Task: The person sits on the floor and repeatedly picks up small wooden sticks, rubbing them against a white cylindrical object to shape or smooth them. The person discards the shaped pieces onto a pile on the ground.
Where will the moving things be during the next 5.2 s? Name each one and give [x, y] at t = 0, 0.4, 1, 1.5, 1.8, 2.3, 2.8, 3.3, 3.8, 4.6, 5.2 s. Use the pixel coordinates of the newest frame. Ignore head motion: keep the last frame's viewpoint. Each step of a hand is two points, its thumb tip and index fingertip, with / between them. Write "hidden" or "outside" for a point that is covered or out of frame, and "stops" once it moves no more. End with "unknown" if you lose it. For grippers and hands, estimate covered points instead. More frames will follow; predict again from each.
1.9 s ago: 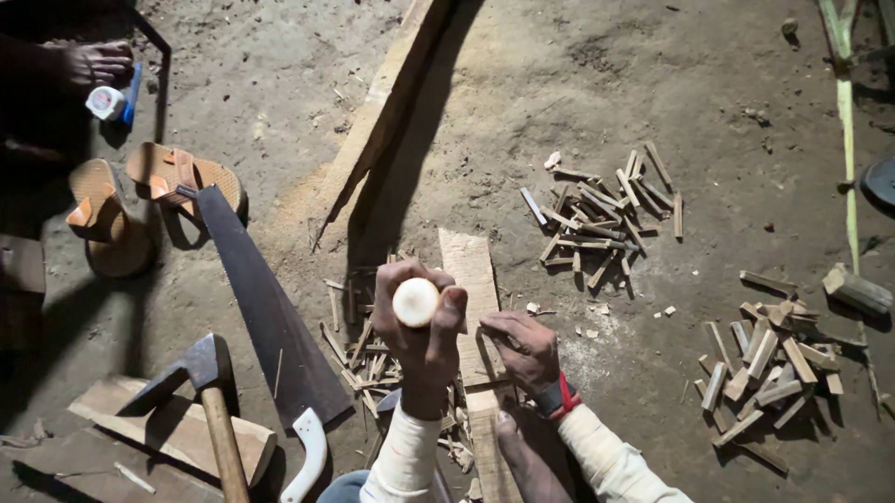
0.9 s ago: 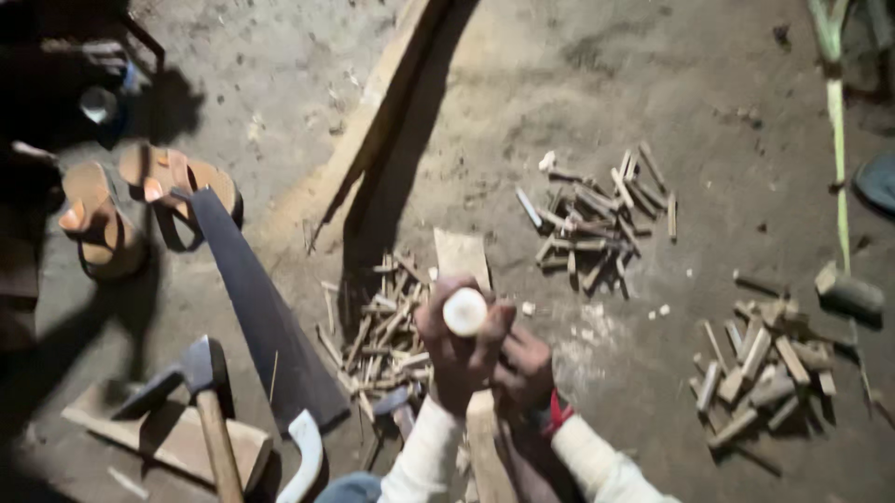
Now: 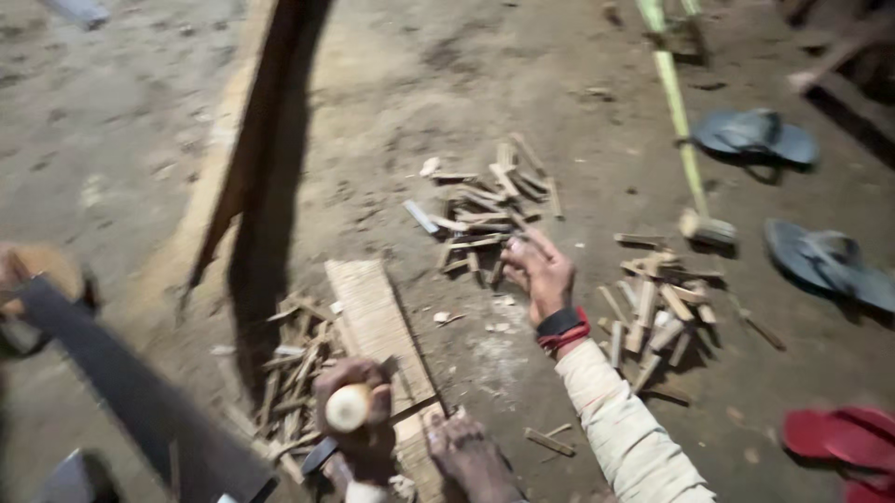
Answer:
chisel with white-ended wooden handle: [355, 405] [354, 403] [270, 419] [300, 402] [331, 382] [351, 373] [362, 380] [400, 402] [394, 382] [370, 409] [367, 368]
small wooden stick: hidden hidden [508, 335] [418, 375] [413, 366] hidden hidden hidden hidden hidden hidden
left hand: [373, 384]/[352, 377] [354, 383]/[328, 370] [251, 423]/[217, 388] [320, 376]/[291, 361] [354, 360]/[345, 345] [383, 352]/[371, 337] [390, 368]/[378, 335] [425, 391]/[419, 358] [409, 370]/[400, 340] [402, 383]/[386, 353] [385, 350]/[371, 339]
right hand: [519, 252]/[522, 236] [606, 305]/[615, 291] [502, 318]/[501, 299] [401, 367]/[406, 344] [400, 366]/[399, 347] [408, 374]/[405, 351] [401, 383]/[403, 360] [417, 367]/[407, 368] [410, 374]/[407, 360] [400, 381]/[401, 359] [397, 368]/[394, 346]

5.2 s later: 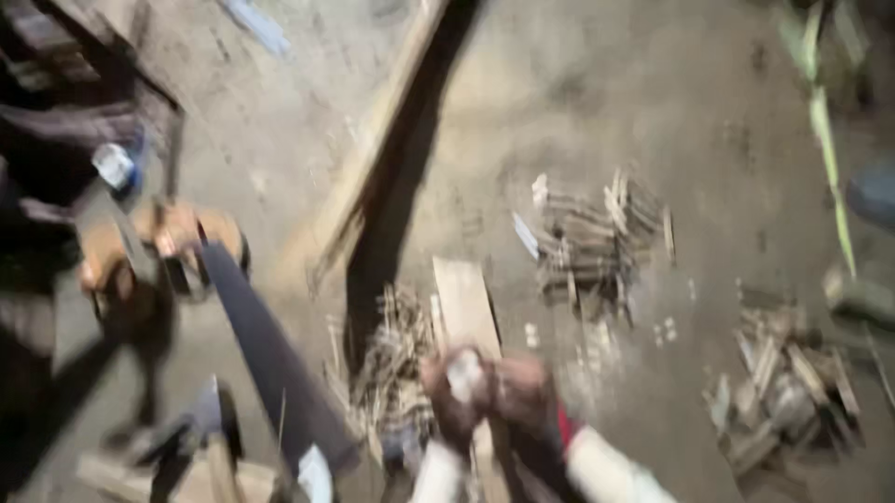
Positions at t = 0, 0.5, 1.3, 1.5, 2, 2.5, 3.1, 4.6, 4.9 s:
chisel with white-ended wooden handle: [464, 374] [380, 363] [437, 338] [439, 339] [455, 335] [461, 338] [472, 363] [413, 362] [437, 329]
left hand: [484, 360]/[472, 347] [402, 350]/[374, 333] [473, 322]/[445, 310] [474, 322]/[448, 310] [490, 320]/[464, 307] [497, 325]/[472, 309] [508, 352]/[482, 335] [449, 336]/[417, 326] [479, 307]/[444, 299]
right hand: [482, 383]/[483, 361] [485, 378]/[484, 357] [495, 379]/[490, 364] [498, 384]/[490, 365] [495, 388]/[492, 371] [496, 385]/[495, 373] [505, 385]/[500, 365] [496, 366]/[497, 335] [496, 374]/[491, 349]

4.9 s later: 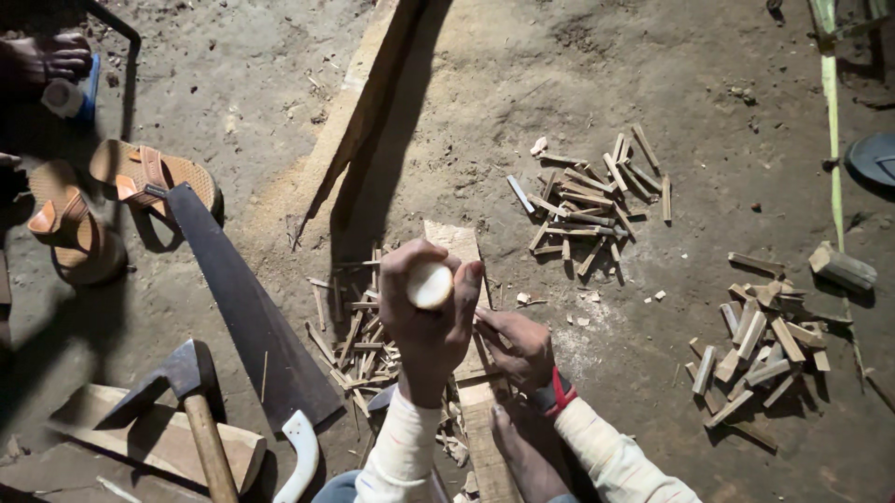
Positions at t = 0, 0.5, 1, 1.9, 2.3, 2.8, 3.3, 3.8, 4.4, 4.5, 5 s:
chisel with white-ended wooden handle: [429, 286] [439, 283] [458, 301] [427, 363] [408, 370] [392, 370] [362, 366] [392, 326] [450, 328] stops
small wooden stick: [478, 323] [486, 331] [497, 316] [515, 293] [575, 202] stops
small pale wooden stick: [703, 369] [703, 369] [703, 369] [703, 369] [705, 366] [707, 362] [556, 341] [495, 341] [497, 350] stops
left hand: [474, 265]/[438, 256] [486, 262]/[449, 253] [506, 281]/[470, 271] [453, 348]/[421, 345] [418, 354]/[382, 350] [366, 346]/[407, 344] [384, 341]/[348, 332] [431, 307]/[392, 291] [478, 307]/[482, 307] [477, 311]/[483, 306] [479, 314]/[483, 310]
right hand: [484, 331]/[480, 307] [487, 339]/[484, 323] [489, 351]/[489, 331] [534, 283]/[534, 274] [666, 333]/[680, 317] [682, 361]/[702, 341] [540, 349]/[544, 318] [477, 347]/[479, 326] stops

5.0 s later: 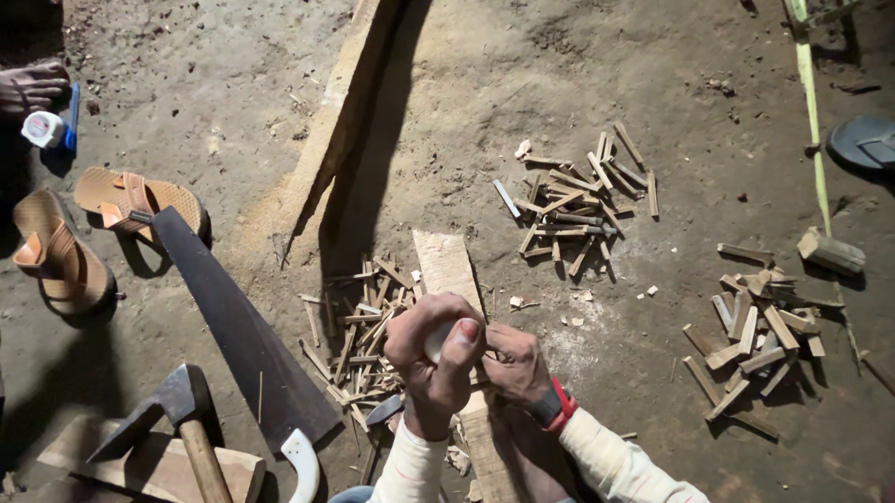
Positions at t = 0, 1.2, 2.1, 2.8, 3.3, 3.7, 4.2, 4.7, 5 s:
chisel with white-ended wooden handle: [441, 341] [444, 356] [403, 355] [460, 351] [367, 384] [413, 311] [437, 299] [447, 306] [457, 324]
small pale wooden stick: [491, 355] [484, 363] [478, 335] [480, 334] [481, 334] [477, 334] stops
left hand: [467, 323]/[472, 317] [456, 343]/[449, 332] [437, 341]/[403, 327] [502, 345]/[466, 328] [410, 374]/[367, 345] [425, 322]/[426, 284] [456, 303]/[445, 275] [476, 308]/[458, 279] [484, 321]/[466, 293]
right hand: [478, 352]/[475, 338] [472, 358]/[467, 339] [482, 345]/[481, 324] [482, 358]/[484, 347] [496, 334]/[495, 313] [485, 340]/[481, 318] [488, 354]/[478, 333] [495, 357]/[485, 338] [484, 362]/[477, 340]

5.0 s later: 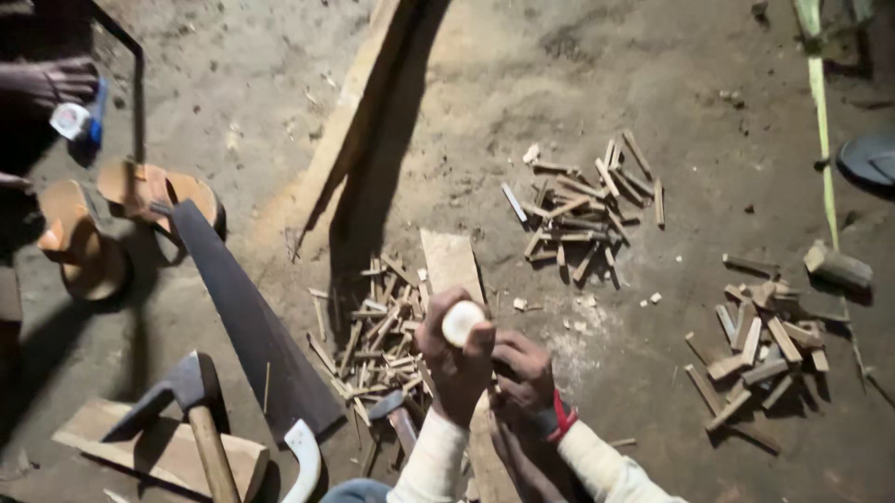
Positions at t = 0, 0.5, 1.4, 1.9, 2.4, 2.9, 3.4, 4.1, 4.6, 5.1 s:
chisel with white-ended wooden handle: [463, 324] [432, 343] [406, 311] [412, 306] [424, 306] [434, 317] [468, 324] [428, 380] [416, 381] [406, 374]
small pale wooden stick: [479, 331] [479, 328] [466, 333] [466, 334] [469, 339] hidden hidden [531, 272] [569, 208] [569, 208]
left hand: [489, 321]/[473, 294] [455, 341]/[441, 319] [422, 309]/[416, 285] [429, 304]/[422, 285] [449, 303]/[435, 282] [462, 316]/[443, 290] [495, 319]/[471, 300] [435, 383]/[429, 353] [409, 391]/[411, 358] [397, 392]/[387, 357]
right hand: [488, 364]/[481, 341] [487, 323]/[486, 307] [478, 346]/[468, 328] [482, 354]/[471, 331] [486, 356]/[472, 334] [478, 361]/[475, 343] [486, 364]/[484, 347] [557, 271]/[559, 260] [702, 337]/[709, 322] [674, 340]/[686, 315]

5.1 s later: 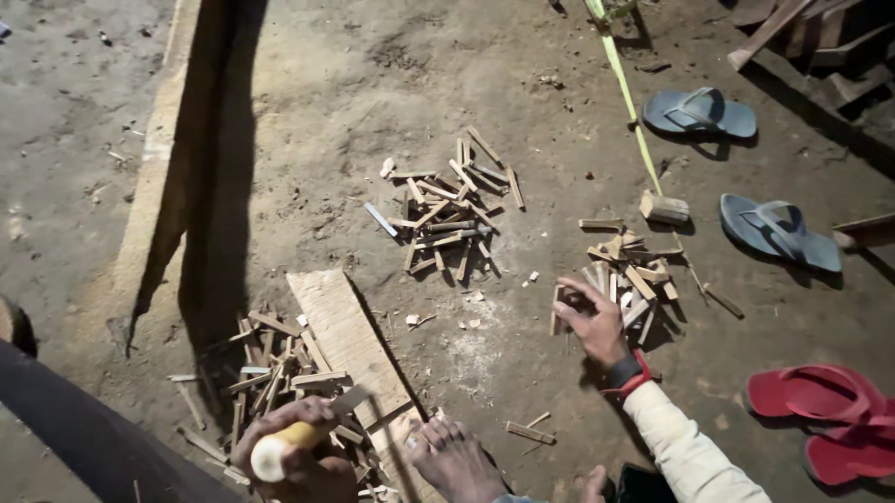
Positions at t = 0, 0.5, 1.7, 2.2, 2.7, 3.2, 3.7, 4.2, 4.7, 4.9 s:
chisel with white-ended wooden handle: [298, 439] [258, 460] [323, 380] [334, 382] [335, 383] [345, 416] [358, 407] [268, 432] [299, 415] [297, 434]
small wooden stick: [557, 310] [417, 356] hidden hidden hidden hidden hidden [398, 361] [487, 223] hidden
left hand: [288, 465]/[273, 428] [273, 472]/[230, 424] [348, 367]/[352, 348] [359, 368]/[357, 344] [368, 366]/[356, 336] [363, 400]/[345, 368] [372, 391]/[359, 371] [263, 414]/[272, 397] [301, 398]/[304, 384] [298, 401]/[293, 390]
right hand: [557, 308]/[561, 283] [412, 364]/[411, 346] [385, 382]/[378, 358] [384, 382]/[377, 360] [380, 382]/[379, 364] [367, 390]/[359, 368] [377, 388]/[366, 367] [407, 347]/[395, 318] [485, 244]/[498, 216] [584, 290]/[587, 276]

